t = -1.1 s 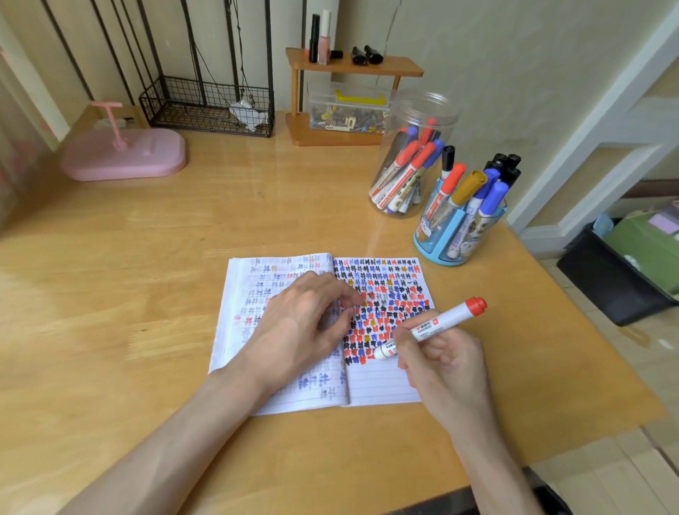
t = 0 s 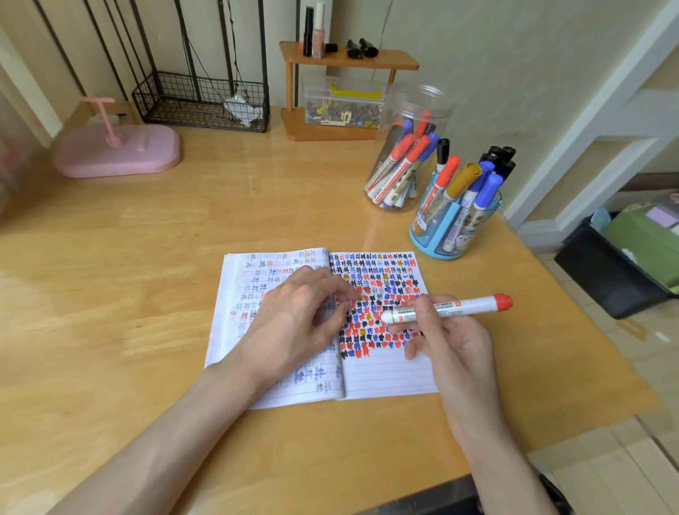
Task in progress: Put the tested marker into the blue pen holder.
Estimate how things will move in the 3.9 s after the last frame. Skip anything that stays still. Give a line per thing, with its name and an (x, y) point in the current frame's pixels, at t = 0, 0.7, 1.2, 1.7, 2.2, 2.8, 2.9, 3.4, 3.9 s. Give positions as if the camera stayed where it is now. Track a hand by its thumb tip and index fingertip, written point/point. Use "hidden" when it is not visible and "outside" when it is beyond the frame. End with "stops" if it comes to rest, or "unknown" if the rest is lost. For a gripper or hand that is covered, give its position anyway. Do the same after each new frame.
white marker with red cap: (447, 309) (419, 269) (417, 274) (411, 271) (415, 238) (458, 123) (459, 144) (452, 187) (457, 186)
left hand: (347, 300)/(355, 296) (353, 298)/(358, 294) (350, 291)/(358, 288) (357, 285)/(366, 281) (422, 230)/(412, 242) (456, 119)/(454, 122) (458, 141)/(456, 144) (460, 179)/(452, 164) (360, 243)/(373, 238)
right hand: (421, 299)/(406, 306) (398, 270)/(448, 216) (398, 271)/(441, 227) (385, 278)/(447, 213) (390, 276)/(448, 214) (429, 257)/(445, 233) (428, 255)/(440, 235) (428, 258)/(438, 237) (412, 264)/(425, 245)

